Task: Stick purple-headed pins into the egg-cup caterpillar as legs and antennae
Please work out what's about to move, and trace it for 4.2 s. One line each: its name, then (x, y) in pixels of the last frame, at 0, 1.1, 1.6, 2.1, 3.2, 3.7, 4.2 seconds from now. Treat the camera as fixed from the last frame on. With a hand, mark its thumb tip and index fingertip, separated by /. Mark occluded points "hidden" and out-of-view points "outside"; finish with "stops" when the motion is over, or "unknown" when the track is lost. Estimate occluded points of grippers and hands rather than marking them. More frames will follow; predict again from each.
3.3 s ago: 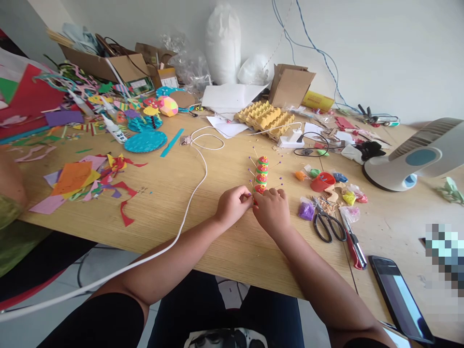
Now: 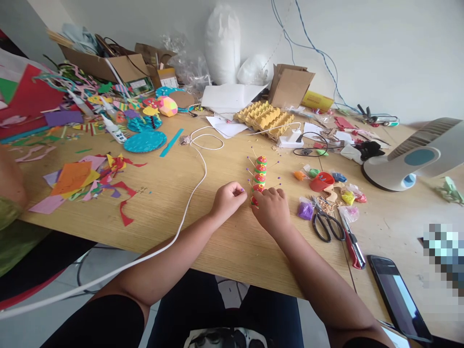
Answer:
purple-headed pin: (246, 192) (249, 201) (248, 202) (248, 202) (246, 194) (246, 195) (247, 199)

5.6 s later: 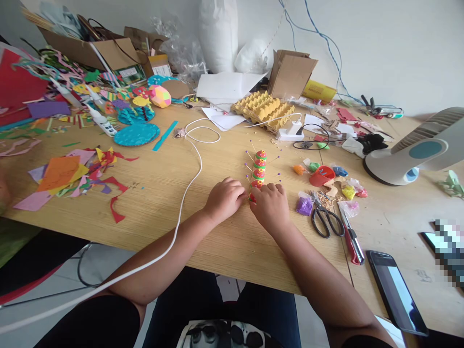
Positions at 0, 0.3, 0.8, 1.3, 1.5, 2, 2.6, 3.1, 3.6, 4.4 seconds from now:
left hand: (247, 194)/(242, 198) (246, 193)/(242, 198) (244, 194)/(240, 200) (245, 194)/(242, 201) (246, 194)/(243, 201) (247, 195)/(243, 202) (248, 195)/(243, 202) (248, 195)/(244, 202) (249, 194)/(243, 200) (243, 187)/(245, 184)

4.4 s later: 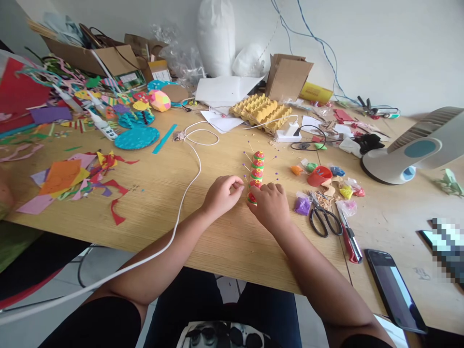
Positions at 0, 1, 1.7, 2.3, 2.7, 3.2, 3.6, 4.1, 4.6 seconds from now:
purple-headed pin: (243, 187) (244, 201) (242, 200) (242, 209) (243, 209) (250, 208) (259, 194) (247, 187) (247, 187)
left hand: (241, 187)/(243, 185) (243, 202)/(240, 204) (240, 195)/(239, 191) (245, 194)/(240, 190) stops
right hand: (251, 202)/(255, 195) (251, 213)/(245, 203) (247, 217)/(245, 219) (244, 217)/(242, 219) (244, 215)/(241, 217) (252, 208)/(250, 212) (261, 193)/(263, 195) (252, 188)/(251, 191) (251, 185)/(253, 191)

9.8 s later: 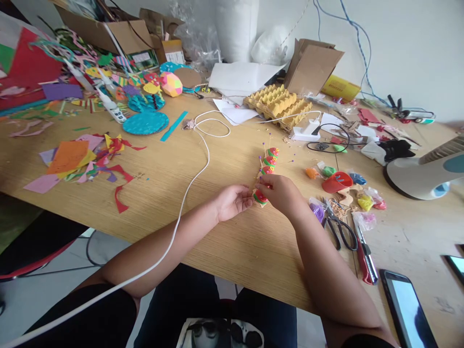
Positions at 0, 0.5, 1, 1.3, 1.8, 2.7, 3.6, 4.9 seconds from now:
red utility knife: (364, 253) (364, 253) (364, 253) (364, 253) (364, 253) (364, 253) (364, 253) (275, 214)
left hand: (249, 191)/(248, 187) (249, 191)/(247, 188) (249, 191)/(249, 187) (249, 192)/(249, 187) (249, 191)/(247, 187) (250, 193)/(247, 185) (257, 189)/(252, 193) (264, 199)/(263, 207)
right hand: (259, 186)/(261, 192) (258, 187)/(258, 192) (256, 187)/(257, 193) (256, 186)/(256, 193) (258, 186)/(258, 191) (260, 182)/(258, 186) (310, 225)/(304, 215) (273, 220)/(275, 212)

